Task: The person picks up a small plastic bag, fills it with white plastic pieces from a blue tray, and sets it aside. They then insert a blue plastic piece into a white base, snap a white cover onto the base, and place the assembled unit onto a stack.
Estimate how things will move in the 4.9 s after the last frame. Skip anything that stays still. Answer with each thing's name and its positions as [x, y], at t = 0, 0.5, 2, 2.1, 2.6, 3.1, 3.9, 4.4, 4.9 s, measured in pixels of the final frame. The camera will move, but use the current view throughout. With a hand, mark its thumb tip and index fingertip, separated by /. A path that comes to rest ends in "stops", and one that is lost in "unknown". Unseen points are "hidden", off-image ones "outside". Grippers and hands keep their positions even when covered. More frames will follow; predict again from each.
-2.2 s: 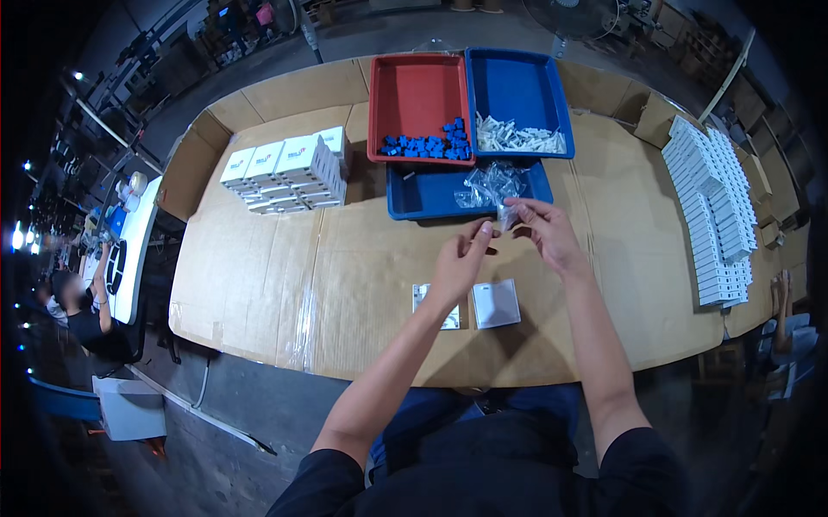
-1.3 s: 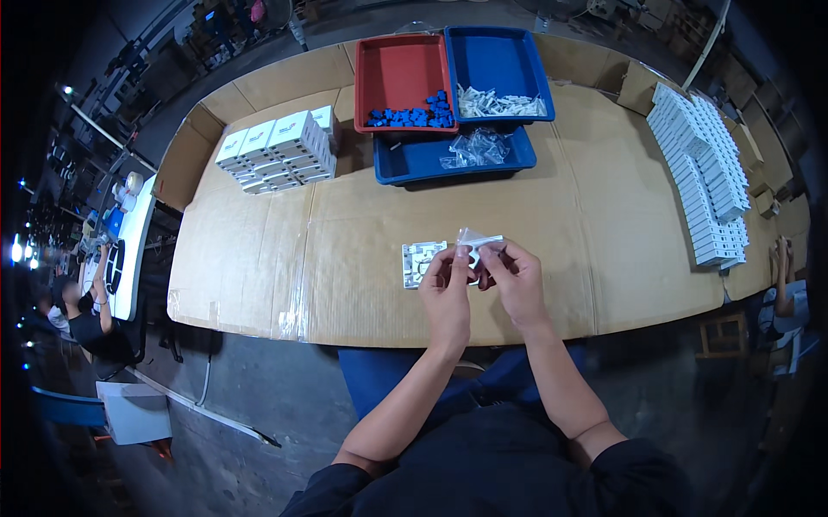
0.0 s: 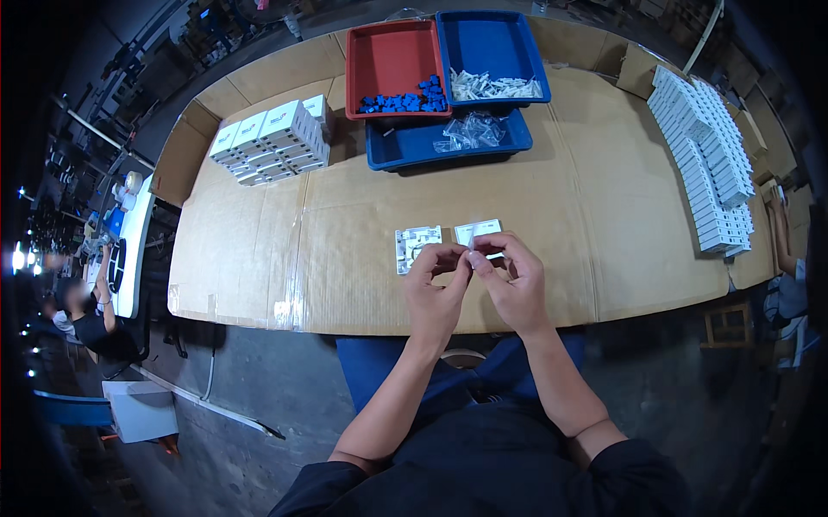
small clear plastic bag: [471, 251] [455, 237] [471, 279] [471, 280] [465, 299] [458, 301] stops
small metal screw: hidden hidden hidden hidden hidden hidden [478, 92] [481, 171] [454, 286]
left hand: [467, 258]/[463, 251] [466, 261]/[461, 256] [480, 289]/[471, 262] [479, 291]/[472, 265] [457, 289]/[477, 293] [442, 282]/[474, 295] [445, 282]/[477, 294] [439, 272]/[475, 285] [442, 277]/[469, 284]
right hand: [472, 258]/[477, 244] [480, 251]/[474, 242] [486, 269]/[479, 268] [484, 277]/[476, 275] [506, 249]/[497, 248] [482, 95]/[475, 98] [481, 97]/[483, 93] [484, 170]/[487, 165] [465, 282]/[459, 280]

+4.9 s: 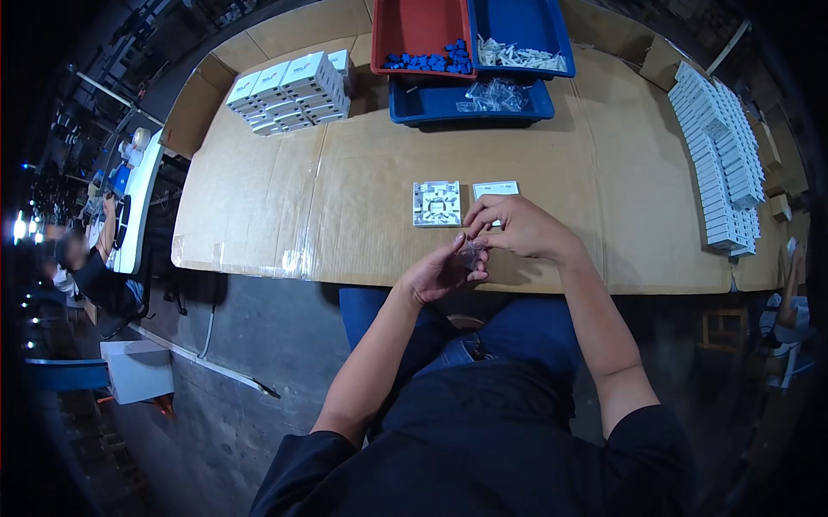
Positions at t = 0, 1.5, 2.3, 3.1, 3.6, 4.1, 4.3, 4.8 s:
white plastic wall plug: hidden [511, 35] [481, 229] [472, 237] [471, 260] stops
right hand: [481, 237]/[475, 235] [510, 39]/[511, 36] [492, 223]/[489, 219] [473, 240]/[472, 248] [523, 77]/[519, 75] [508, 63]/[504, 63] [512, 59]/[508, 60] [518, 62]/[514, 60]

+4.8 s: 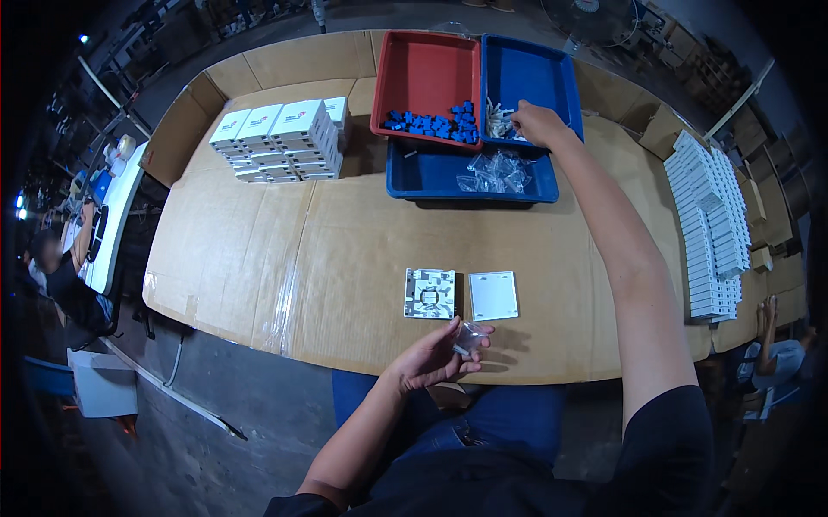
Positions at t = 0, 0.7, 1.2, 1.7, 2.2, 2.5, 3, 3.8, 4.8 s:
small clear plastic bag: [467, 340] [467, 338] [462, 342] [465, 333] [467, 339] [462, 342] [464, 337] [466, 339] [474, 301]
small metal screw: hidden hidden [517, 101] [492, 290] [469, 331] hidden hidden hidden hidden
white plastic wall plug: hidden hidden hidden hidden hidden hidden hidden [526, 126] [517, 264]
left hand: [453, 316]/[490, 330] [453, 314]/[489, 328] [450, 319]/[485, 330] [448, 312]/[485, 326] [455, 319]/[482, 331] [455, 321]/[475, 331] [448, 318]/[483, 330] [452, 319]/[486, 330] [453, 283]/[483, 283]
right hand: [523, 130]/[519, 127] [516, 130]/[516, 127] [521, 106]/[520, 106] [497, 289]/[495, 281] [481, 331]/[474, 324] [465, 337]/[462, 341] [527, 194]/[523, 191] [528, 127]/[533, 125] [526, 260]/[517, 249]

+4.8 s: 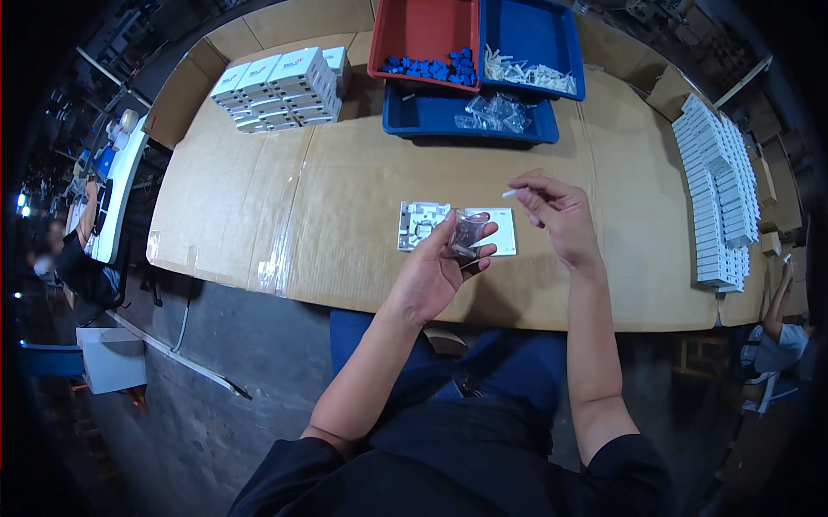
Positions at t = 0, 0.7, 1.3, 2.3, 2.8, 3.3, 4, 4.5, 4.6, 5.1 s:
small clear plastic bag: [467, 233] [482, 269] [477, 265] [483, 280] [475, 215] [493, 238] [488, 240] stops
white plastic wall plug: [511, 194] [487, 256] hidden hidden hidden hidden hidden hidden hidden hidden
thin translucent plastic sleeve: hidden hidden hidden [520, 52] [528, 156] [497, 226] hidden hidden hidden hidden
left hand: [445, 212]/[478, 215] [471, 245]/[495, 255] [468, 247]/[490, 258] [475, 262]/[502, 279] [455, 199]/[491, 204] [475, 217]/[504, 224] [481, 237]/[498, 243] [474, 233]/[474, 225] stops
right hand: [520, 190]/[511, 180] [495, 263]/[485, 261] [495, 252]/[481, 257] [531, 56]/[533, 55] [553, 150]/[551, 142] [510, 228]/[505, 220] [500, 236]/[498, 231] [492, 234]/[492, 208] [495, 232]/[493, 214] [497, 227]/[492, 222]

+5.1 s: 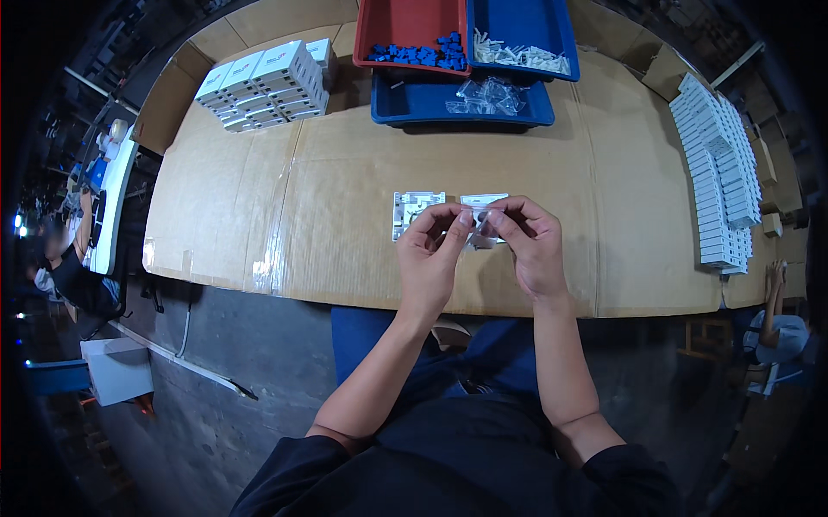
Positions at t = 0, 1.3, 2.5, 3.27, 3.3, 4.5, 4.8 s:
small clear plastic bag: [481, 226] [478, 240] [478, 243] [488, 223] [488, 225] [443, 222] [422, 219]
left hand: [466, 216]/[468, 211] [474, 227]/[472, 222] [475, 233]/[471, 228] [464, 227]/[466, 222] [463, 227]/[466, 222] [430, 231]/[428, 218] [406, 217]/[405, 210]
right hand: [494, 213]/[489, 209] [493, 226]/[491, 220] [485, 232]/[485, 228] [496, 238]/[497, 216] [493, 240]/[495, 217] [460, 225]/[454, 215] [442, 216]/[438, 209]

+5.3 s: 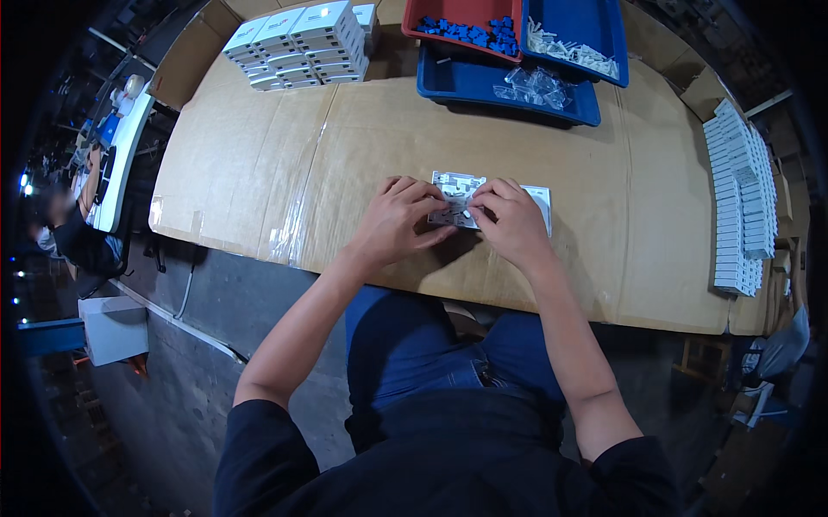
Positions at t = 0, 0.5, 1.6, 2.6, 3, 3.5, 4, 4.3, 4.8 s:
blue plastic connector piece: hidden hidden [506, 15] [528, 129] [472, 176] [441, 181] stops
left hand: [436, 226]/[442, 206] [426, 240]/[444, 209] [451, 238]/[442, 182] [451, 234]/[432, 167] stops
right hand: [476, 210]/[478, 207] [477, 222]/[477, 218] [516, 19]/[515, 12] [536, 140]/[532, 121] [475, 191]/[470, 162] [451, 196]/[446, 175] [453, 195]/[452, 180] [454, 197]/[451, 181] [450, 209]/[450, 192]

